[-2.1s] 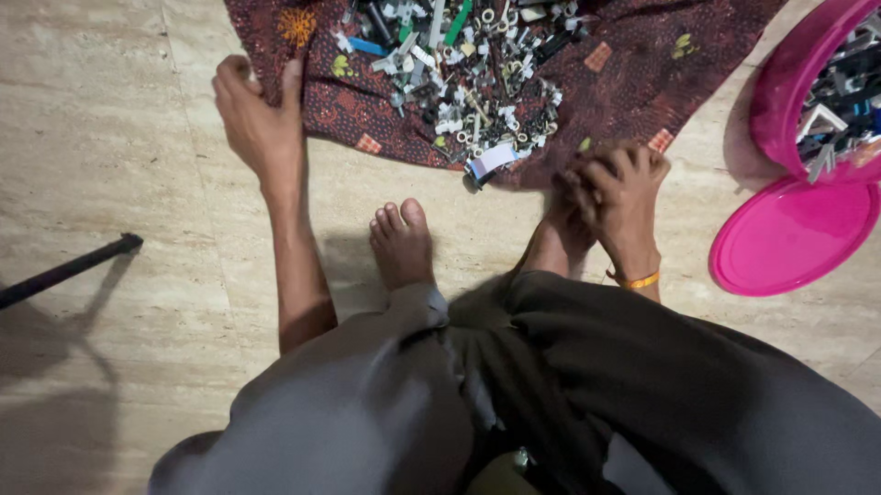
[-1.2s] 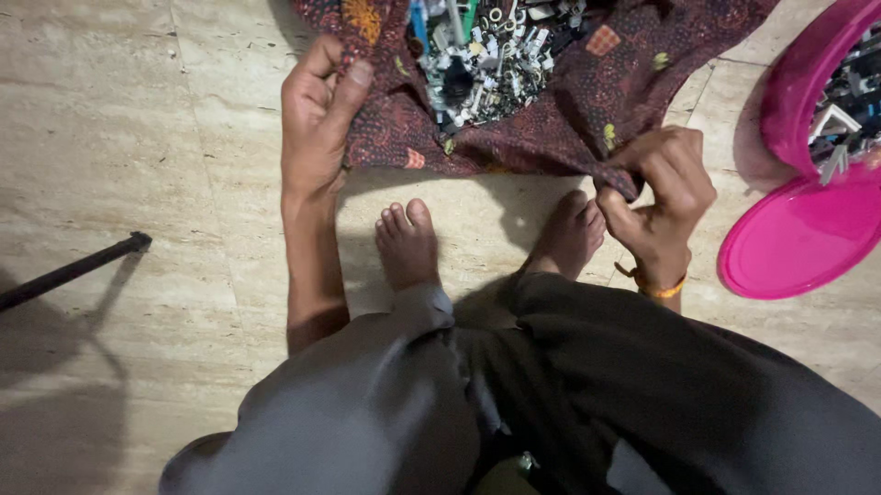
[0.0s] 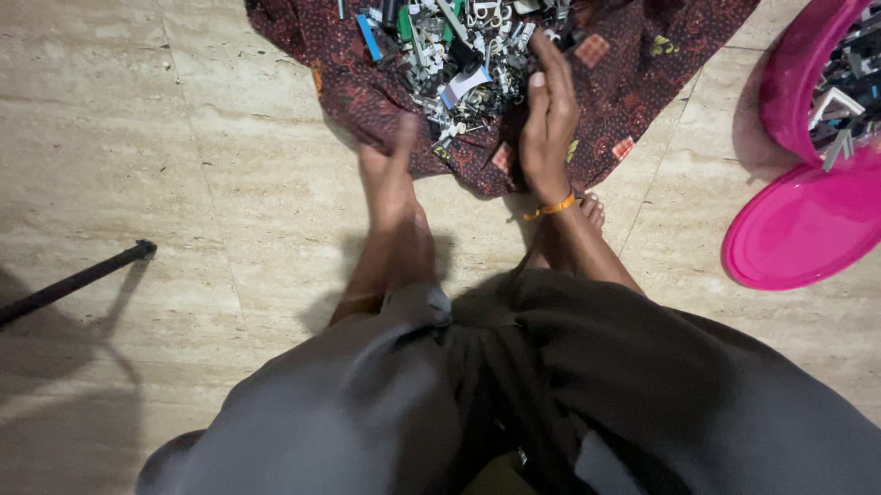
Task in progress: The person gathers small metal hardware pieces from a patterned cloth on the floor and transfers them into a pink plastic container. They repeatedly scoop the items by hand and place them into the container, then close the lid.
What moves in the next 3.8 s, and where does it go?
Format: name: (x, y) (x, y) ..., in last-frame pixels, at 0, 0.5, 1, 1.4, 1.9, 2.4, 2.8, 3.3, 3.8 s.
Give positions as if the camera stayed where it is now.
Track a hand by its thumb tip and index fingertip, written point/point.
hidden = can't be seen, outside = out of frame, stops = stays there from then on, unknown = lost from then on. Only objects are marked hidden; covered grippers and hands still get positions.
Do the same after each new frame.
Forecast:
maroon patterned cloth: (502, 76) (621, 65) (783, 75) outside outside outside (833, 77) (804, 107) outside
pile of small hardware pieces: (461, 62) (537, 52) (623, 28) (613, 56) (613, 56) (613, 56) (613, 56) (613, 56) (637, 78)
handful of hardware pieces: hidden hidden (796, 69) outside outside hidden hidden hidden hidden
left hand: (405, 117)/(398, 101) (518, 91)/(537, 68) (719, 105)/(756, 66) (724, 76)/(750, 23) (806, 113)/(785, 49) (690, 153)/(694, 91) (655, 170)/(633, 119) (632, 172)/(602, 152) (663, 238)/(640, 215)
right hand: (540, 74)/(537, 36) (690, 56)/(689, 7) outside/(829, 15) outside outside outside outside outside outside

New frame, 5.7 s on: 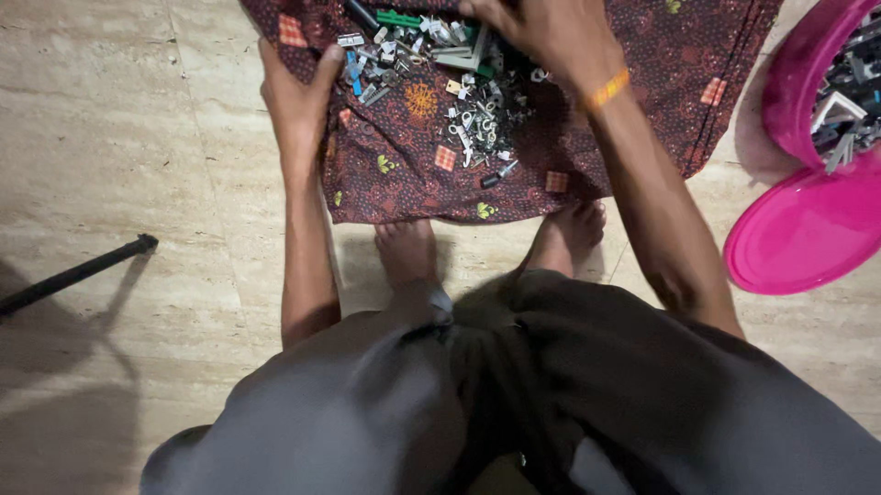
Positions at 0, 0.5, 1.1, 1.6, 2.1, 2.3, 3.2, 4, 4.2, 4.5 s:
maroon patterned cloth: (502, 103) (524, 101) (513, 103) (508, 96) (519, 108) (539, 111) (549, 107) (553, 79) stops
pile of small hardware pieces: (454, 83) (484, 103) (485, 91) (485, 91) (485, 91) (496, 98) (570, 66) stops
handful of hardware pieces: hidden hidden hidden hidden hidden hidden (547, 106) outside hidden hidden
left hand: (331, 49)/(284, 25) (393, 118)/(396, 96) (290, 57)/(249, 42) (383, 134)/(287, 116) (410, 125)/(385, 110) (422, 110)/(422, 96) (410, 139)/(404, 102) (394, 129)/(396, 89) (389, 126)/(397, 87) (395, 113)/(386, 93)

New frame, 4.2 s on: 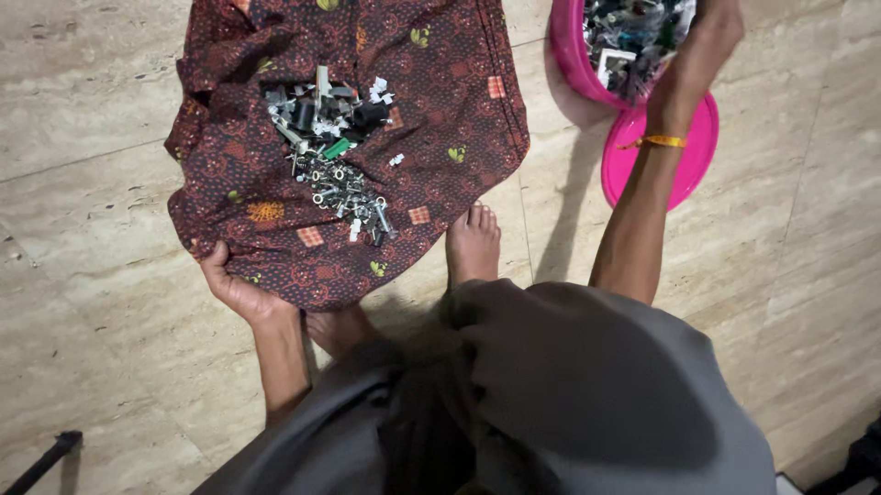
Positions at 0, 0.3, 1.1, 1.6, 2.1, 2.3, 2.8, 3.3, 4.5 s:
maroon patterned cloth: (344, 138) (353, 137) (323, 175) (317, 182) (346, 163) (354, 159) (357, 163) (336, 168) (333, 151)
pile of small hardware pieces: (333, 148) (333, 148) (324, 189) (313, 186) (318, 167) (327, 169) (381, 198) (353, 190) (353, 190)
handful of hardware pieces: hidden hidden hidden hidden hidden hidden (375, 158) (362, 153) (629, 59)
left hand: (217, 245)/(215, 207) (222, 230)/(216, 211) (269, 222)/(246, 209) (246, 232)/(247, 225) (265, 154)/(244, 151) (256, 154)/(239, 143) (298, 178)/(306, 161) (227, 186)/(250, 159) (235, 185)/(250, 155)
right hand: outside/(705, 1) (657, 25)/(641, 3) (338, 105)/(350, 100) (367, 60)/(382, 58) (319, 148)/(307, 117) (340, 133)/(328, 105) (383, 114)/(365, 124) (370, 123)/(349, 111) (650, 54)/(639, 34)

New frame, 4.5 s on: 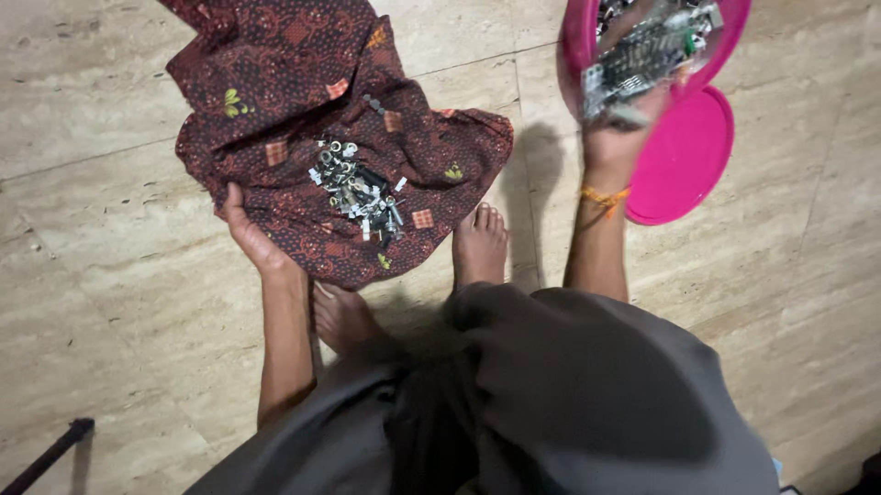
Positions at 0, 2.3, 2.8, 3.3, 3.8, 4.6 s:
maroon patterned cloth: (330, 151) (323, 138) (325, 141) (318, 164) (304, 195) (320, 193)
pile of small hardware pieces: (357, 188) (357, 188) (357, 188) (357, 188) (337, 196) (333, 194)
left hand: (229, 185)/(246, 154) (229, 188)/(249, 156) (220, 188)/(235, 158) (207, 203)/(219, 175) (263, 239)/(234, 225) (309, 276)/(289, 268)
right hand: (662, 58)/(651, 37) (637, 14)/outside outside (518, 89)/(566, 38) (414, 195)/(412, 181) (339, 95)/(350, 72)

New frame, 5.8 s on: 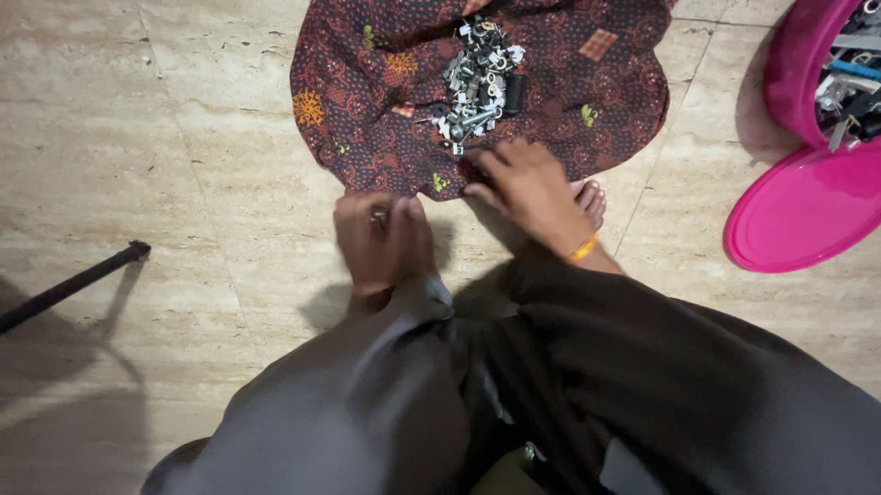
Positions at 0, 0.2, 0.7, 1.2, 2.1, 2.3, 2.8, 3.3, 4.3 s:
maroon patterned cloth: (475, 89) (473, 96) (495, 100) (522, 94) (508, 88) (494, 64) (526, 51) (520, 54) (483, 77)
pile of small hardware pieces: (479, 83) (479, 83) (473, 90) (494, 79) (488, 93) (488, 93) (488, 93) (488, 93) (484, 101)
handful of hardware pieces: hidden hidden hidden hidden (555, 77) (646, 73) hidden hidden hidden
left hand: (404, 200)/(379, 196) (385, 181)/(347, 180) (419, 145)/(394, 135) (441, 98)/(466, 86) (364, 124)/(379, 96) (361, 117)/(374, 91) (368, 113)/(385, 82) (359, 118)/(372, 90) (402, 134)/(401, 128)
right hand: (478, 178)/(486, 158) (469, 174)/(476, 155) (546, 42)/(529, 28) (541, 65)/(520, 31) (584, 50)/(557, 24) (694, 51)/(677, 12) unknown

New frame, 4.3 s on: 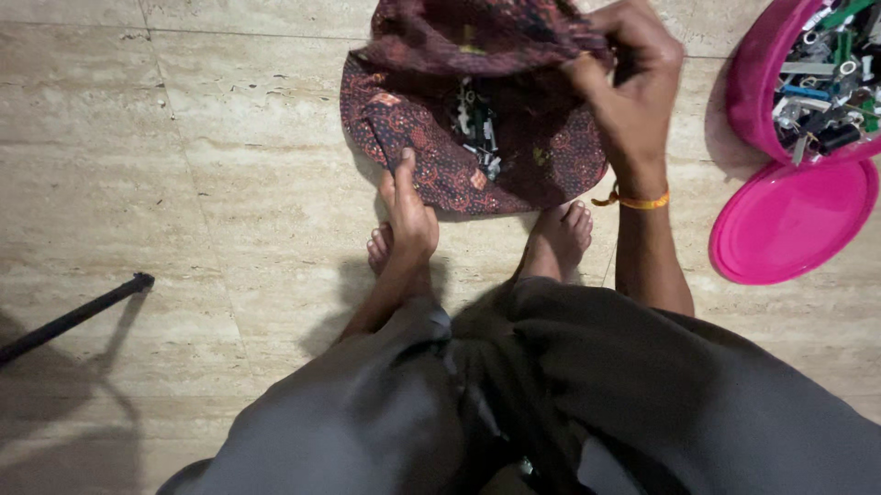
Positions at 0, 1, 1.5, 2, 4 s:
pile of small hardware pieces: (476, 127) (492, 105) (485, 140) stops
handful of hardware pieces: hidden hidden (521, 107) (551, 107) hidden
left hand: (400, 159)/(399, 155) (429, 119)/(448, 99) (383, 143)/(403, 113) (372, 133)/(392, 105) (365, 139)/(385, 107)
right hand: (582, 55)/(589, 52) (525, 91)/(509, 56) (542, 81)/(518, 56) (577, 75)/(553, 45) outside

